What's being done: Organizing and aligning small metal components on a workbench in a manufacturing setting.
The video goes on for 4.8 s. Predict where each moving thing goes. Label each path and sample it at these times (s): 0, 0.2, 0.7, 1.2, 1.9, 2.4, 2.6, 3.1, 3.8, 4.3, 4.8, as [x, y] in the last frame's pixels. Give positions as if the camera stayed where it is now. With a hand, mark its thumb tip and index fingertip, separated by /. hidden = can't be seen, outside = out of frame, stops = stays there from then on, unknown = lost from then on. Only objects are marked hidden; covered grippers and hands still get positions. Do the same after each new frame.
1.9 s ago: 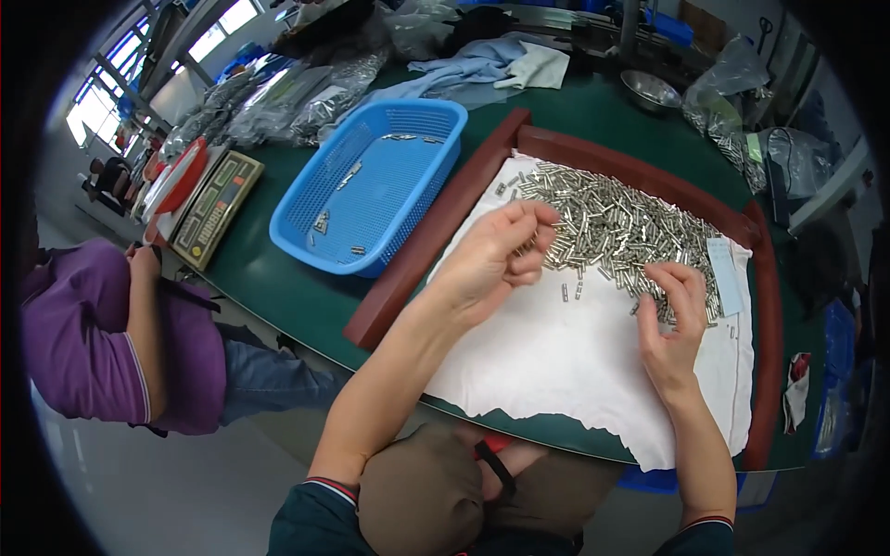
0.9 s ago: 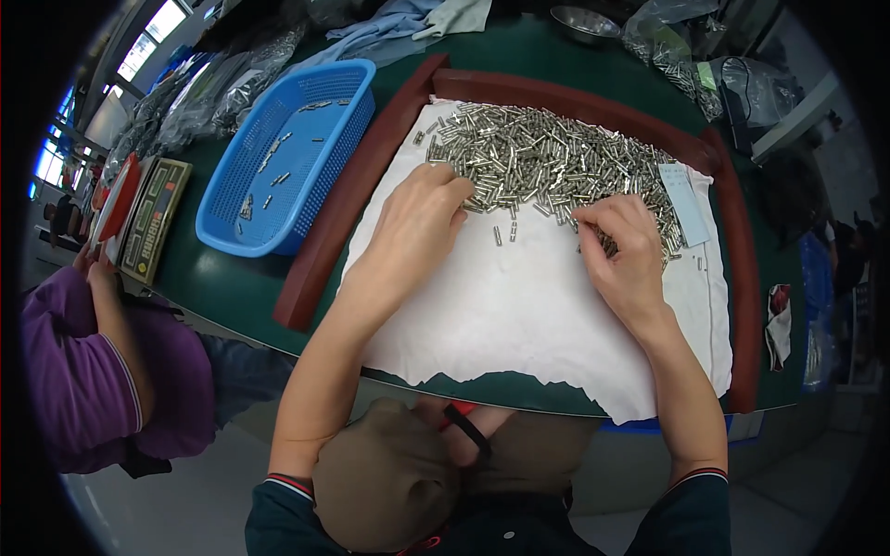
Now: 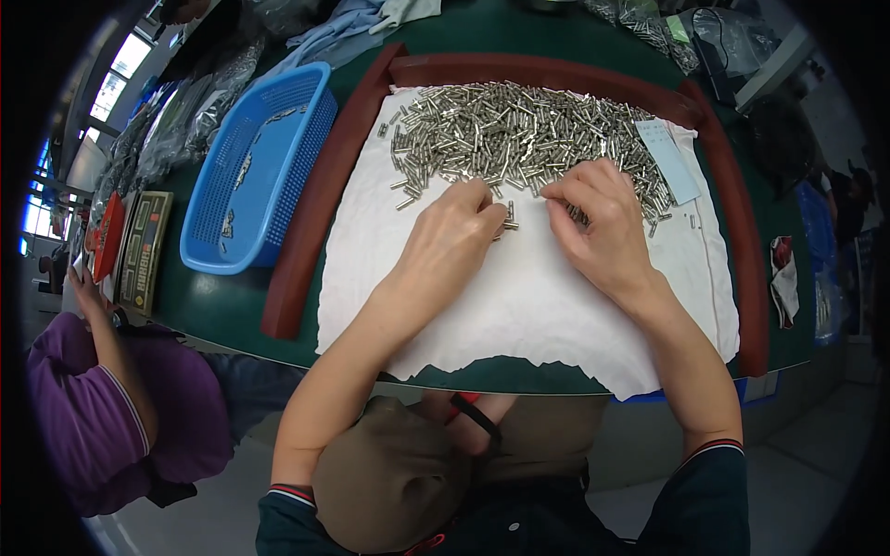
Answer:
batch of small metal pins: [506, 222] [516, 229] [505, 231] [509, 240] [506, 240] [508, 241] stops
left hand: [490, 230]/[492, 216] [504, 243]/[504, 221] [492, 254]/[491, 215] [495, 255]/[499, 217] [474, 250]/[469, 234] [475, 247]/[477, 231] [481, 249]/[485, 217] [473, 240]/[489, 219] [476, 248]/[460, 249] [469, 236]/[465, 233] [484, 267]/[477, 265]
right hand: [555, 204]/[547, 195] [548, 219]/[544, 216] [522, 248]/[522, 231] [538, 244]/[529, 231] [538, 241]/[536, 235] [537, 251]/[541, 250] [535, 245]/[537, 245] [534, 234]/[516, 218] [542, 237]/[544, 232] [542, 229]/[544, 225] [542, 242]/[546, 241]

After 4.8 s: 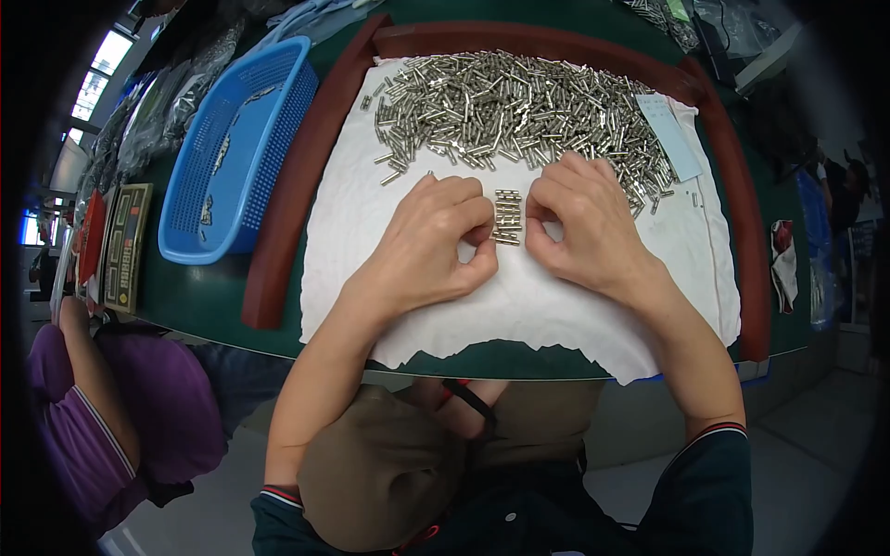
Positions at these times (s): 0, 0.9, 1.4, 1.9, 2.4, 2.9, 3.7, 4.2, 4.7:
left hand: [477, 244]/[469, 242] [488, 243]/[471, 239] [472, 227]/[467, 220] [458, 218]/[475, 202] [458, 226]/[486, 202] [452, 217]/[476, 195] unknown
right hand: [538, 218]/[543, 216] [544, 203]/[546, 201] [531, 219]/[538, 217] [543, 216]/[530, 201] [541, 222]/[526, 204] [534, 236]/[526, 220] [536, 246]/[513, 231] [539, 231]/[521, 209] [541, 222]/[520, 196]

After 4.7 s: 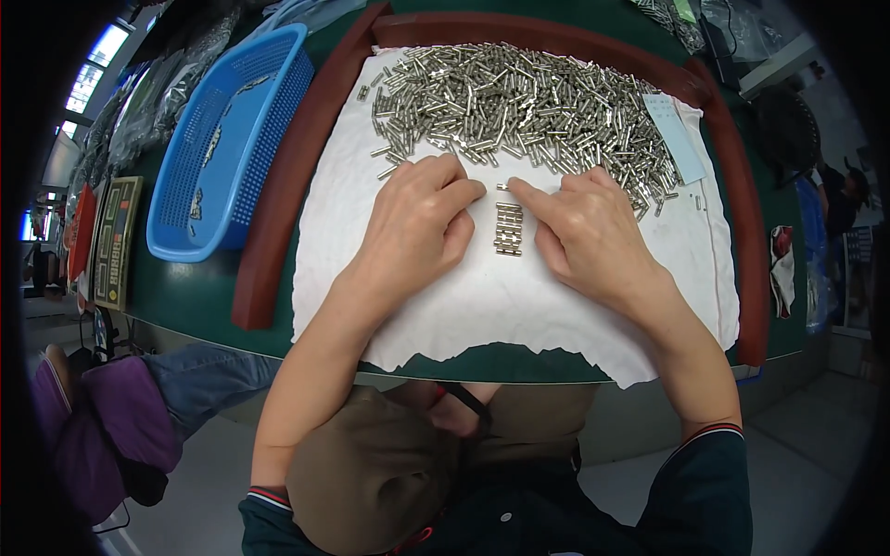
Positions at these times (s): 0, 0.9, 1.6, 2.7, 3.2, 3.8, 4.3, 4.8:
batch of small metal pins: [509, 225] [509, 222] [511, 201] [514, 183] [511, 181] hidden hidden [504, 228]
right hand: [543, 221]/[523, 193] [545, 265]/[515, 252] [550, 224]/[525, 209] [544, 224]/[520, 203] [485, 251]/[514, 142] [472, 314]/[500, 189] unknown

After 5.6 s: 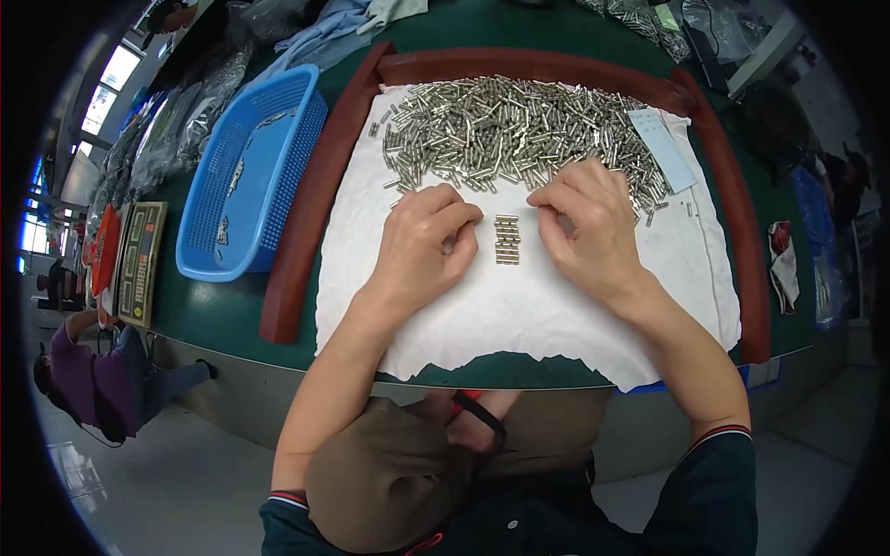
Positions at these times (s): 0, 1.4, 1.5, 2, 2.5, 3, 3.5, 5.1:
batch of small metal pins: [508, 240] [508, 240] [506, 240] [507, 239] [507, 239] [508, 240] [507, 252] [506, 260]
left hand: [459, 230]/[468, 223] [477, 240]/[480, 234] [477, 242]/[478, 236] [478, 240]/[477, 237] [473, 239]/[480, 231] [470, 234]/[483, 221] [467, 244]/[499, 233] [468, 250]/[498, 244]
right hand: [545, 211]/[536, 208] [533, 236]/[539, 236] [533, 241]/[536, 239] [535, 236]/[536, 235] [530, 229]/[531, 228] [529, 225]/[526, 218] [532, 239]/[523, 235] [547, 213]/[543, 213]

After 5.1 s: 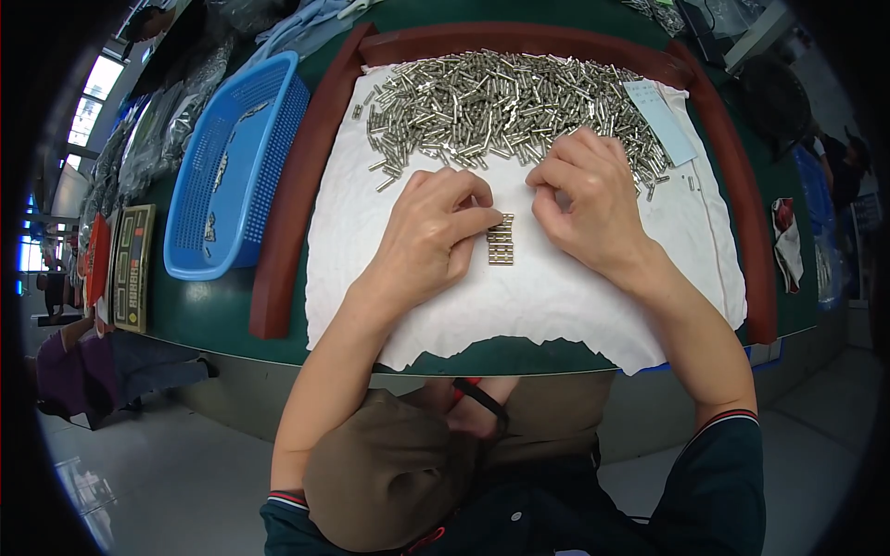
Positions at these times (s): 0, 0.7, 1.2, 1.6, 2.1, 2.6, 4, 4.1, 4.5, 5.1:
batch of small metal pins: [501, 239] [500, 236] [498, 219] [498, 219] [498, 213] [499, 208] [527, 178] [524, 178] [519, 174] [360, 121]
left hand: [460, 230]/[492, 223] [498, 270]/[465, 250] [503, 255]/[463, 229] [463, 220]/[457, 214] [482, 229]/[460, 215] [476, 215]/[466, 193] [485, 201]/[488, 190] [484, 200]/[487, 191] [485, 195]/[484, 185] [361, 147]/[355, 139]

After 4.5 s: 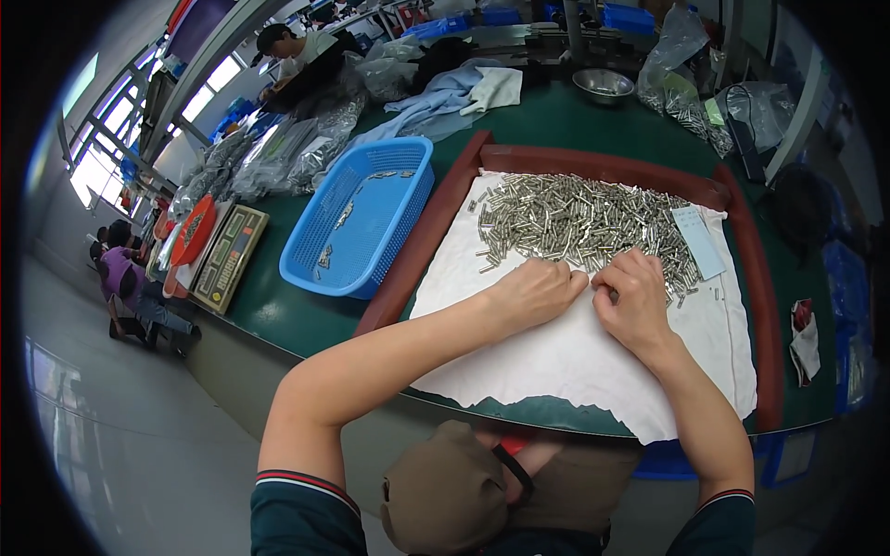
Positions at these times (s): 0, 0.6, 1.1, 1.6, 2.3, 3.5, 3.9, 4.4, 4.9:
batch of small metal pins: [583, 279] [488, 223] [340, 260] [340, 260] [340, 260] hidden hidden hidden hidden
small cluster of metal pins: hidden hidden hidden hidden [577, 319] [576, 342] [572, 342] stops
left hand: [556, 293]/[556, 285] [476, 238]/[473, 231] [333, 228]/[341, 215] [528, 256]/[519, 197] [572, 381]/[594, 303] [552, 333]/[567, 323] [556, 336]/[561, 326] [540, 337]/[550, 328] [535, 323]/[539, 317]
right hand: [601, 290]/[599, 290] [603, 288]/[599, 286] [605, 286]/[600, 282] [608, 280]/[600, 276] [621, 268]/[613, 263] [599, 357]/[604, 353] [585, 351]/[591, 344] [594, 328]/[599, 326] [589, 315]/[590, 313]

